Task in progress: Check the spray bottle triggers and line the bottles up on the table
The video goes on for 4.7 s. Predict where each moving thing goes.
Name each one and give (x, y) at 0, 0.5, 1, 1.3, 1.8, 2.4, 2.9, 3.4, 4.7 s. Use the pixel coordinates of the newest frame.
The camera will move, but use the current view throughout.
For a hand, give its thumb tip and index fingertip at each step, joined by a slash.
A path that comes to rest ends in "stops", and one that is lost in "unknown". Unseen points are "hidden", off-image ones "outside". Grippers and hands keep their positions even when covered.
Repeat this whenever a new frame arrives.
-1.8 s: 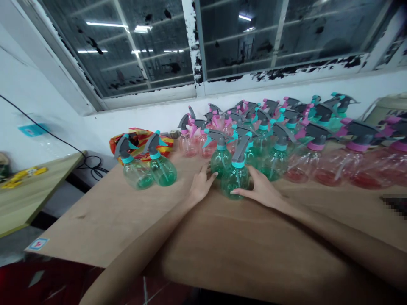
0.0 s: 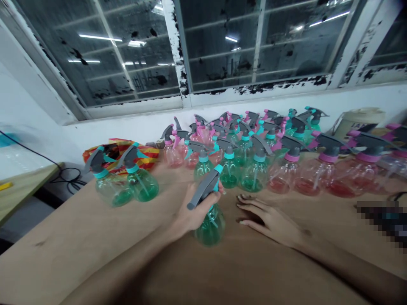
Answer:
green spray bottle with grey and teal trigger: (209, 212) (213, 208) (213, 207) (211, 207) stops
left hand: (219, 192)/(223, 193) (222, 191)/(230, 185) (224, 190)/(227, 181) (225, 188)/(227, 184) (223, 187)/(227, 179) (219, 191)/(226, 185) (222, 187)/(223, 187) (220, 189)/(229, 182) (220, 186)/(222, 173)

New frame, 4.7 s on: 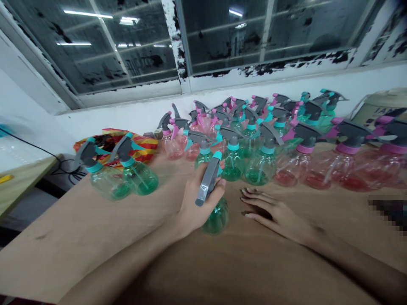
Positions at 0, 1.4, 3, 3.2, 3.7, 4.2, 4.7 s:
green spray bottle with grey and teal trigger: (213, 202) (213, 202) (161, 175) (163, 172) (162, 168) stops
green spray bottle with grey and teal trigger: (205, 156) (205, 156) (205, 156) (205, 156) (205, 156) (206, 159) (204, 167)
left hand: (223, 181)/(225, 167) (229, 188)/(221, 168) (161, 173)/(156, 170) (162, 169)/(156, 164) (161, 169)/(157, 161) (140, 212)/(138, 196) (189, 189)/(186, 175)
right hand: (250, 217)/(240, 199) (250, 217)/(241, 200) (251, 219)/(242, 201) (251, 218)/(242, 202) (214, 177)/(219, 163) (200, 167)/(212, 153) (193, 185)/(212, 160)

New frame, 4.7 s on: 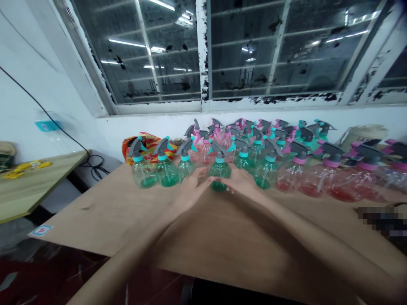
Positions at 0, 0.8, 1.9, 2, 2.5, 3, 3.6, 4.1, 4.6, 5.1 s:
green spray bottle with grey and teal trigger: (220, 167) (221, 189) (231, 188) stops
right hand: (213, 177)/(226, 162) (228, 217)/(225, 191) (257, 211)/(250, 195) (257, 211)/(250, 196) (258, 210)/(251, 194) (259, 209)/(252, 195) (260, 211)/(251, 198) stops

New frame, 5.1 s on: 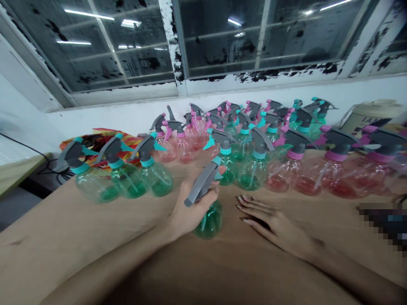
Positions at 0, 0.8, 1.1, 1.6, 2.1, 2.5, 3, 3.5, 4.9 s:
left hand: (216, 188)/(224, 171) (217, 187)/(223, 174) (215, 189)/(222, 175) (218, 189)/(223, 169) (217, 188)/(221, 186) (217, 188)/(221, 173) (218, 188)/(226, 180) (220, 186)/(221, 187) (222, 188)/(223, 170)

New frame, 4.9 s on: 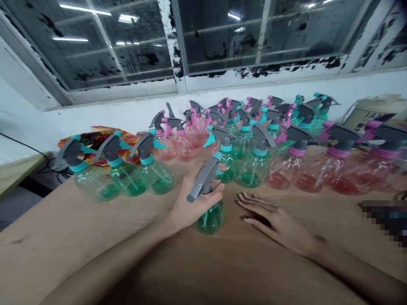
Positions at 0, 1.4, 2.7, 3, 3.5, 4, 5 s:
green spray bottle with grey and teal trigger: (208, 201) (206, 202) (181, 173) (181, 167) stops
green spray bottle with grey and teal trigger: (226, 155) (226, 155) (226, 155) (226, 155) (225, 157) (224, 163) (213, 222)
left hand: (223, 186)/(223, 167) (221, 184)/(218, 167) (185, 166)/(179, 158) (185, 160)/(179, 154) (175, 186)/(156, 158) (189, 203)/(187, 186) (221, 234)/(208, 192)
right hand: (248, 222)/(237, 201) (248, 222)/(237, 201) (246, 203)/(239, 192) (232, 174)/(235, 161) (218, 165)/(232, 151) (216, 172)/(231, 154) (243, 289)/(234, 220)

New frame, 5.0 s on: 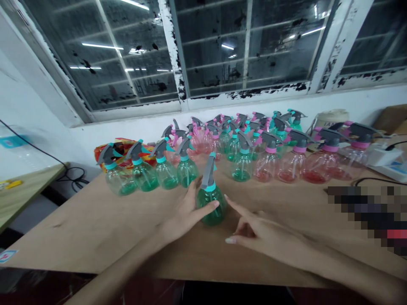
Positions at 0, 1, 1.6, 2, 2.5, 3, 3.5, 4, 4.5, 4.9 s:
green spray bottle with grey and teal trigger: (210, 195) (214, 186) (213, 186) (211, 181) (211, 180) (209, 180) stops
left hand: (215, 201)/(207, 177) (219, 173)/(225, 169) (221, 172)/(223, 172) (215, 169)/(216, 167) (216, 169)/(218, 164) (216, 169)/(221, 168) (215, 167)/(215, 167) (214, 167)/(216, 168) (214, 168)/(216, 169) (215, 168)/(217, 165)
right hand: (231, 239)/(226, 199) (231, 204)/(225, 196) (232, 204)/(225, 195) (234, 203)/(227, 194) (244, 204)/(235, 196) (241, 211)/(234, 192) (241, 215)/(234, 192) (244, 205)/(237, 201) stops

